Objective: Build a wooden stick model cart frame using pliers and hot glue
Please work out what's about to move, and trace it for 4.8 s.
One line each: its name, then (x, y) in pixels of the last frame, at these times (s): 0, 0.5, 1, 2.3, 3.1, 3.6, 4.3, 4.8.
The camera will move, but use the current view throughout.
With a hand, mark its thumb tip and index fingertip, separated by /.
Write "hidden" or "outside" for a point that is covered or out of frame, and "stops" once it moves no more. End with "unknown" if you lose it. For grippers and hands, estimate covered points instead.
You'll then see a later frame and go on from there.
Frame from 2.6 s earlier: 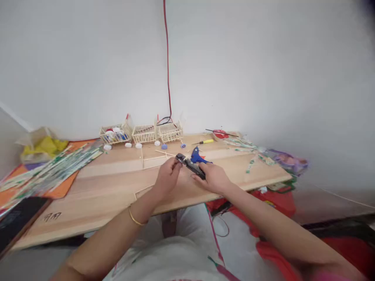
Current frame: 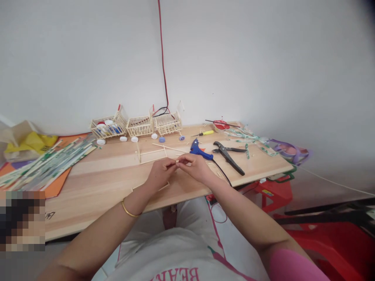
black cutting pliers: (227, 155) (227, 155) (227, 155) (228, 154) (233, 159) (229, 155) (202, 171) (195, 181)
bunch of short wooden sticks: (177, 163) (177, 164) (181, 162) (177, 166) (184, 170) (180, 174) (179, 169) (172, 175)
left hand: (179, 166)/(181, 167) (179, 167)/(182, 169) (183, 165)/(184, 173) (180, 161)/(180, 164) (187, 163)/(188, 165) (185, 170)/(185, 174) (178, 174)/(185, 172) (172, 178)/(183, 168)
right hand: (178, 164)/(177, 163) (178, 164)/(178, 166) (180, 161)/(181, 165) (228, 162)/(233, 161) (187, 189)/(186, 167) (226, 164)/(230, 148) (205, 186)/(202, 166) (199, 192)/(198, 173)

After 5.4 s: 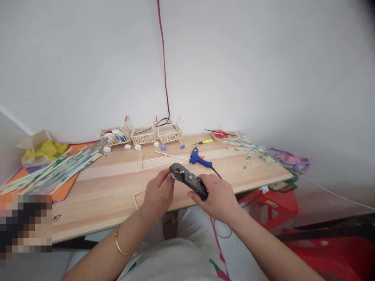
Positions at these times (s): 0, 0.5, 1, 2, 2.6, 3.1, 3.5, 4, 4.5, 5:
black cutting pliers: (192, 180) (189, 172) (198, 158) (197, 175) (199, 172) (194, 178) (193, 178) (192, 178) stops
bunch of short wooden sticks: (173, 176) (173, 171) (172, 167) (175, 174) (174, 170) (171, 176) (170, 176) stops
left hand: (173, 180)/(181, 172) (170, 176)/(177, 172) (173, 170)/(178, 173) (177, 176)/(181, 179) (173, 176)/(178, 172) (172, 178)/(176, 181) (170, 178)/(176, 173) (167, 178)/(174, 175) (166, 177)/(174, 173) (165, 177)/(171, 177)
right hand: (190, 192)/(199, 184) (189, 182)/(198, 177) (196, 171)/(202, 174) (195, 188)/(205, 179) (199, 186)/(204, 177) (193, 191)/(203, 182) (192, 191)/(203, 183) (191, 192)/(202, 183) (190, 192)/(200, 183) (187, 191)/(198, 183)

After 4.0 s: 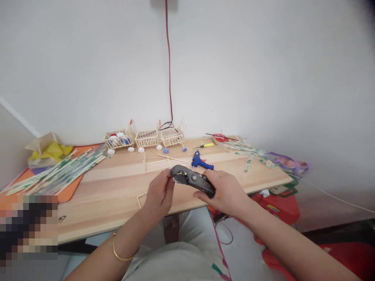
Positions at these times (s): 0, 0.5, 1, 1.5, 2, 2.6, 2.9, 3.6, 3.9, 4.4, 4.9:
black cutting pliers: (197, 180) (196, 179) (194, 179) (224, 162) (226, 166) stops
bunch of short wooden sticks: (174, 177) (173, 177) (172, 176) (173, 173) (177, 170) (181, 172) (180, 173) (182, 173) (181, 172) (182, 173) (181, 179)
left hand: (173, 179)/(179, 176) (172, 178)/(179, 174) (171, 178)/(176, 178) (176, 169)/(175, 163) (179, 167)/(177, 164) (182, 173)/(183, 169) (182, 174)/(183, 171) (183, 173)/(184, 173) (183, 172)/(184, 173) (184, 173)/(184, 174) (186, 174)/(183, 177)
right hand: (195, 193)/(206, 184) (194, 194)/(204, 184) (191, 192)/(201, 185) (220, 168)/(232, 166) (217, 165)/(225, 153) (181, 177)/(184, 180) (181, 177)/(182, 180) (181, 179)/(183, 181) (181, 179)/(183, 180) (181, 181)/(183, 183) (179, 191)/(182, 194)

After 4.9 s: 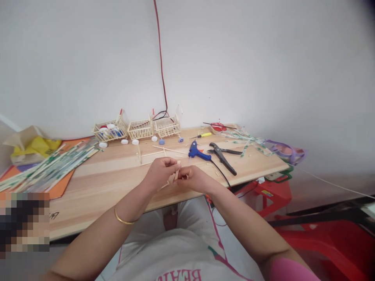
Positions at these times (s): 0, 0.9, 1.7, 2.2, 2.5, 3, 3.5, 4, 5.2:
black cutting pliers: (222, 155) (222, 155) (222, 155) (222, 155) (222, 155) (223, 155) (209, 155) (193, 179) (190, 172)
bunch of short wooden sticks: (177, 171) (176, 172) (180, 177) (180, 176) (180, 173) (180, 172) (176, 167) (168, 175) (170, 167)
left hand: (182, 166)/(179, 169) (181, 164)/(176, 167) (184, 165)/(179, 168) (185, 167)/(181, 172) (184, 167)/(181, 172) (183, 170)/(184, 174) (176, 170)/(178, 170) (168, 175)/(176, 169) (171, 170)/(175, 169)
right hand: (175, 184)/(179, 186) (188, 170)/(185, 167) (183, 192)/(181, 171) (183, 192)/(182, 183) (187, 193)/(187, 179) (220, 162)/(226, 150) (214, 171)/(212, 154) (199, 191)/(198, 171) (190, 183)/(199, 177)

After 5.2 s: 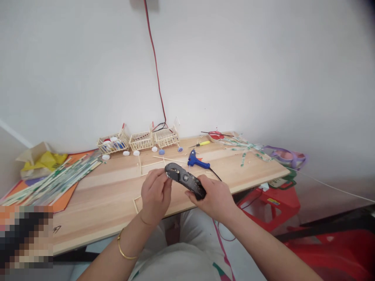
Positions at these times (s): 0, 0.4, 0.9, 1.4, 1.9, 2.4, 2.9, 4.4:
right hand: (189, 192)/(197, 185) (189, 189)/(195, 187) (190, 197)/(192, 179) (190, 200)/(196, 190) (190, 200)/(198, 191) (187, 200)/(199, 190) (187, 198)/(198, 187) (186, 197)/(196, 186)

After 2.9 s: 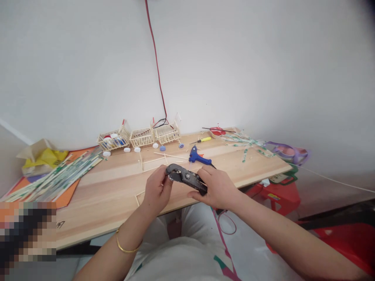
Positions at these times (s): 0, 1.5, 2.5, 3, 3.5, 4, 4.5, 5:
black cutting pliers: (190, 179) (189, 179) (188, 178) (207, 152) (220, 155) stops
bunch of short wooden sticks: (169, 176) (168, 178) (168, 177) (166, 168) (165, 170) (160, 163) (159, 166) hidden
left hand: (173, 175)/(175, 178) (172, 176)/(177, 176) (171, 174)/(175, 179) (166, 168)/(171, 166) (167, 168)/(167, 159) (164, 163)/(163, 161) (159, 167)/(161, 168) (159, 169)/(164, 167)
right hand: (189, 193)/(200, 183) (188, 193)/(198, 182) (186, 192)/(197, 182) (203, 162)/(215, 161) (213, 161)/(224, 153) (178, 150)/(176, 150) (159, 167)/(159, 166) (170, 151)/(172, 152)

